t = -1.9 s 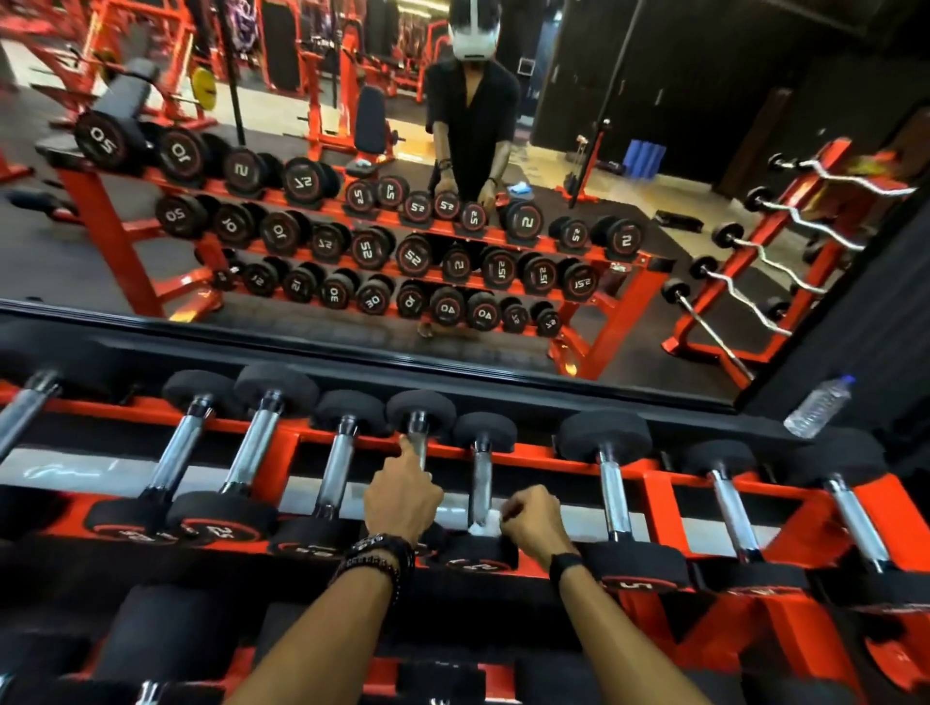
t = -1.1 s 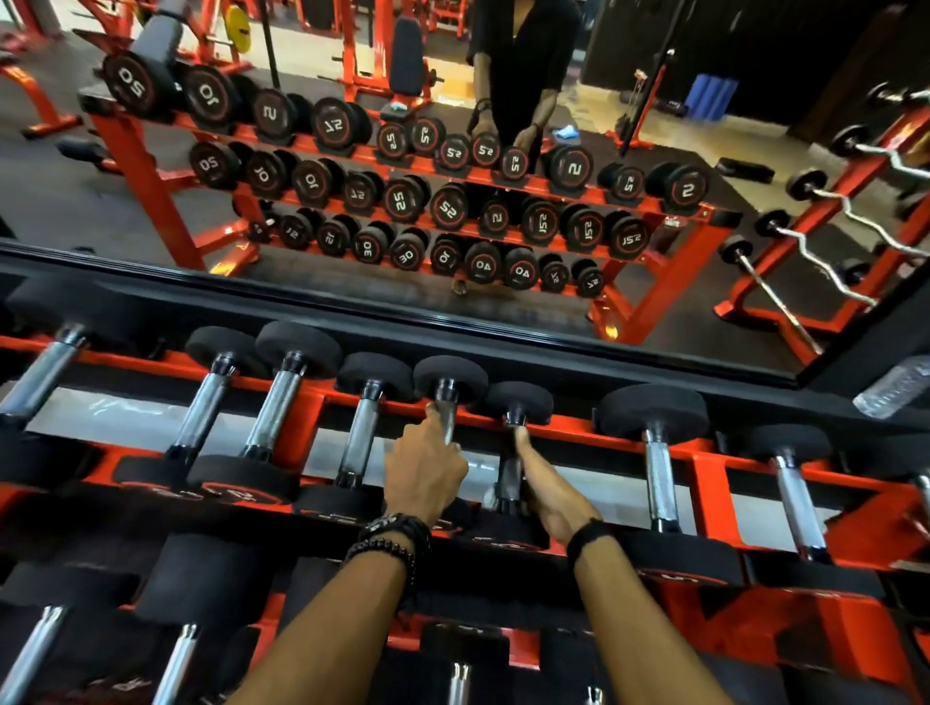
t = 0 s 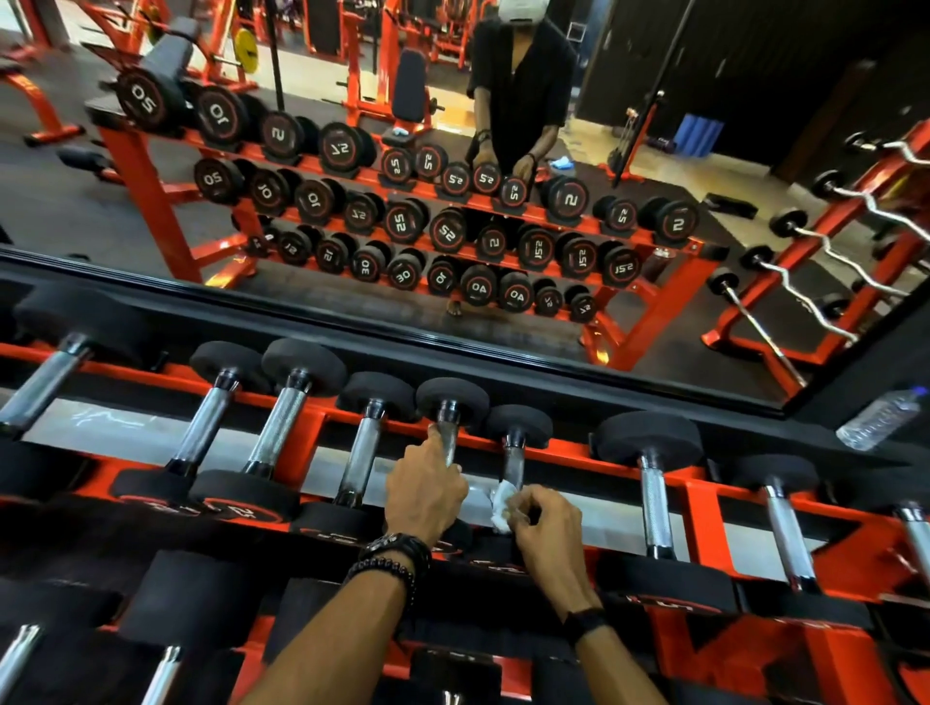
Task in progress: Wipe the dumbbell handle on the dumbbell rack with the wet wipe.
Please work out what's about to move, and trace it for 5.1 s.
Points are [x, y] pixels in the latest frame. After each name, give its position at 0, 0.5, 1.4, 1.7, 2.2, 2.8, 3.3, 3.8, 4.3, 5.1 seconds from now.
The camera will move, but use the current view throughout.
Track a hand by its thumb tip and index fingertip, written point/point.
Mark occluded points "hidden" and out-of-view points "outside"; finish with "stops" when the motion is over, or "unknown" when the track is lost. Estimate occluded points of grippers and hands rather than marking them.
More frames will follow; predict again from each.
white wet wipe: [503, 506] [507, 491] [503, 464] [505, 447] [508, 447] [510, 446] [513, 443] [496, 477] [490, 504] [499, 462]
right hand: [510, 515]/[508, 511] [513, 507]/[511, 500] [512, 490]/[505, 484] [521, 459]/[513, 451] [518, 460]/[513, 454] [519, 459]/[512, 453] [533, 467]/[527, 477] [510, 463]/[497, 474] [469, 472]/[482, 484] [511, 462]/[504, 459]

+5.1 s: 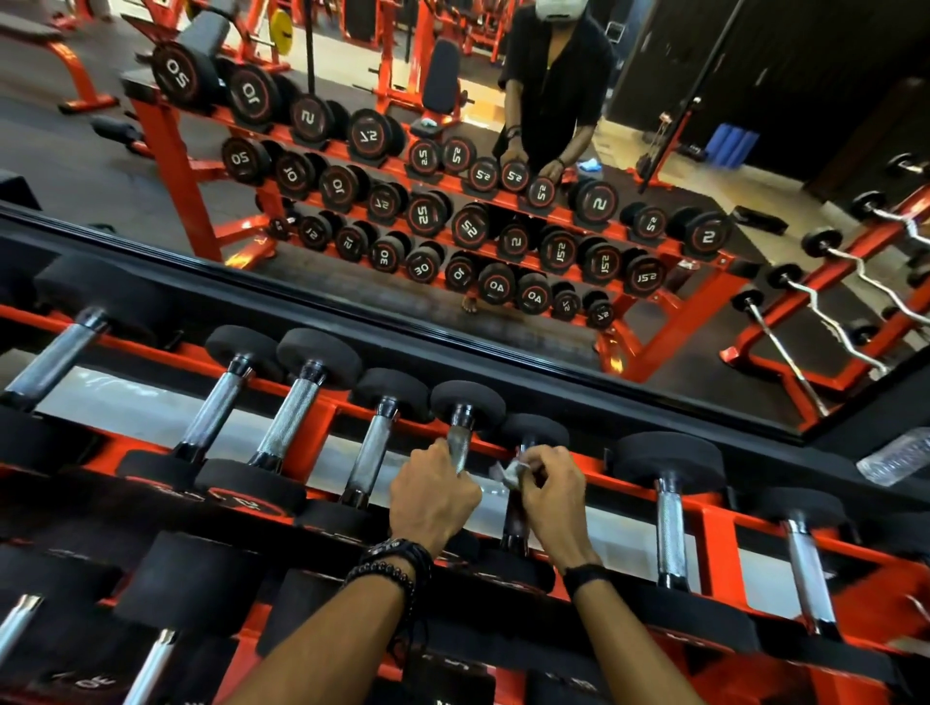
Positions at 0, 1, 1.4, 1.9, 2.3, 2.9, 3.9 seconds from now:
white wet wipe: [511, 472] [531, 452] [528, 448] [520, 449] [514, 450] [515, 452] [540, 466]
right hand: [524, 473]/[517, 470] [543, 485]/[533, 482] [501, 467]/[512, 467] [490, 454]/[498, 457] [506, 447]/[529, 482] [538, 454]/[537, 455] [544, 486]/[534, 488]

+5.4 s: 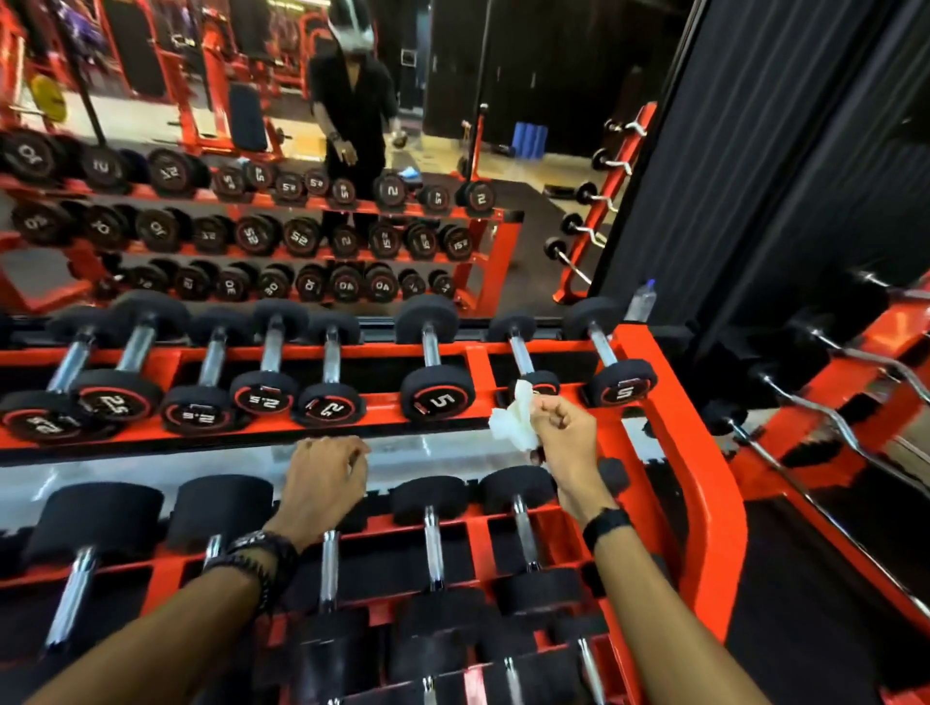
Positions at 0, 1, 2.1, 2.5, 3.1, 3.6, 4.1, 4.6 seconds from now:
white wet wipe: [514, 420] [423, 340] [426, 339] [447, 333] [441, 369] hidden hidden hidden
left hand: [358, 464]/[365, 467] [356, 362]/[334, 336] [343, 367]/[332, 364] stops
right hand: [535, 417]/[524, 409] [434, 331]/[428, 328] [438, 331]/[436, 329] [457, 336]/[458, 329] [453, 368]/[451, 368] [424, 327]/[427, 355] [415, 328]/[428, 359] [420, 339]/[431, 361]

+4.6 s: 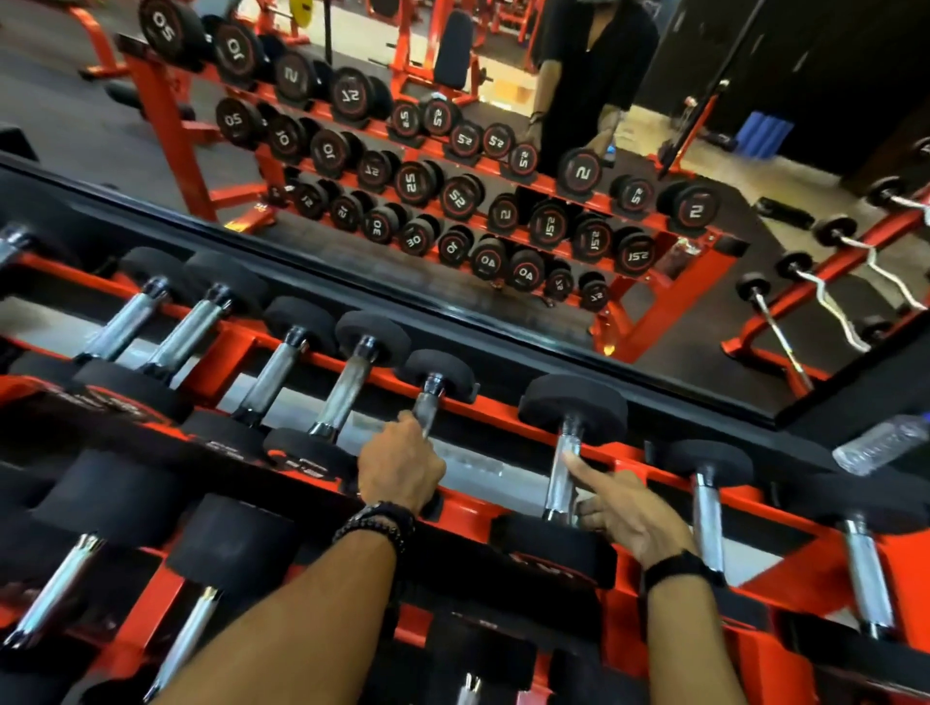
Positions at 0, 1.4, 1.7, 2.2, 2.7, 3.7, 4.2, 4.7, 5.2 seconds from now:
white wet wipe: hidden [560, 497] [556, 436] [565, 448] [572, 439] [573, 462] [577, 461] [583, 462] [574, 463]
right hand: [554, 454]/[558, 483] [568, 498]/[573, 500] [565, 437]/[566, 450] [573, 448]/[569, 454] [580, 450]/[573, 448] [576, 462]/[582, 460] [578, 456]/[584, 454] [581, 455]/[583, 451] [583, 464]/[574, 449]

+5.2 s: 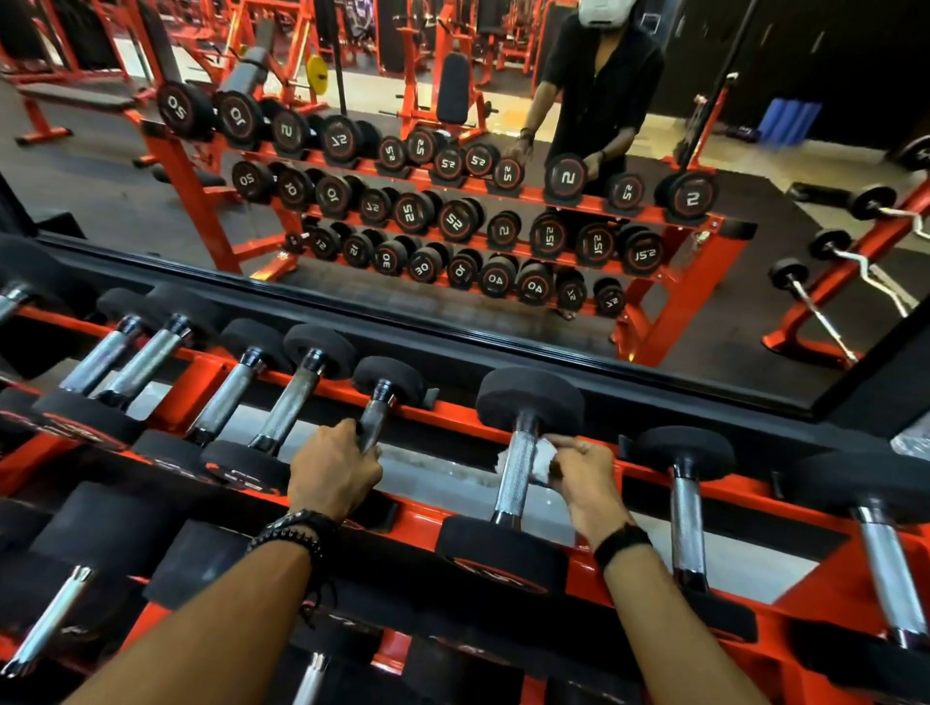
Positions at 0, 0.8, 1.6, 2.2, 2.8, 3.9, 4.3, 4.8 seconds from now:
white wet wipe: [532, 461] [507, 476] [513, 445] [513, 485] [532, 491] [537, 434] [551, 427] [527, 436]
right hand: [542, 461]/[531, 447] [480, 435]/[482, 444] [523, 448]/[518, 425] [510, 485]/[508, 478] [525, 491]/[531, 491] [544, 440]/[533, 431] [525, 446]/[523, 445] [483, 432]/[495, 431]

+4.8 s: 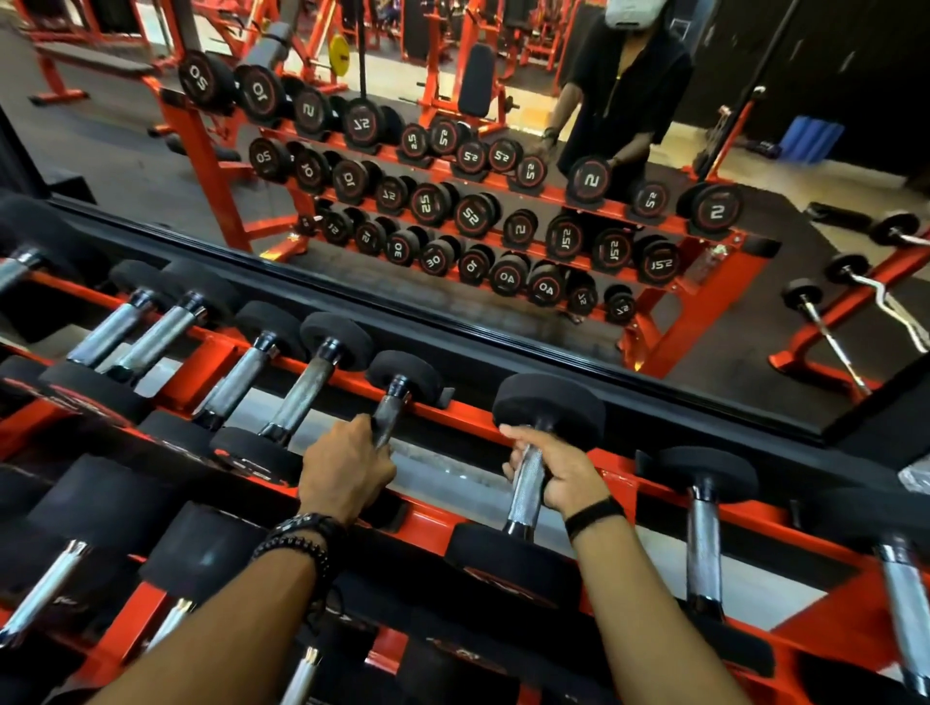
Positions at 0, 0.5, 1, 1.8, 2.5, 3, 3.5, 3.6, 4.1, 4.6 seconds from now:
white wet wipe: [539, 443] [515, 448] [536, 453] [538, 463] [642, 523] outside stops
left hand: [388, 440]/[372, 434] [389, 441]/[371, 439] [389, 441]/[371, 437] [388, 444]/[368, 443] [492, 546]/[465, 516] outside outside outside outside outside
right hand: [500, 439]/[513, 438] [533, 417]/[550, 460] [561, 449]/[554, 448] [557, 470]/[549, 474] [795, 692]/[786, 680] outside outside outside outside outside

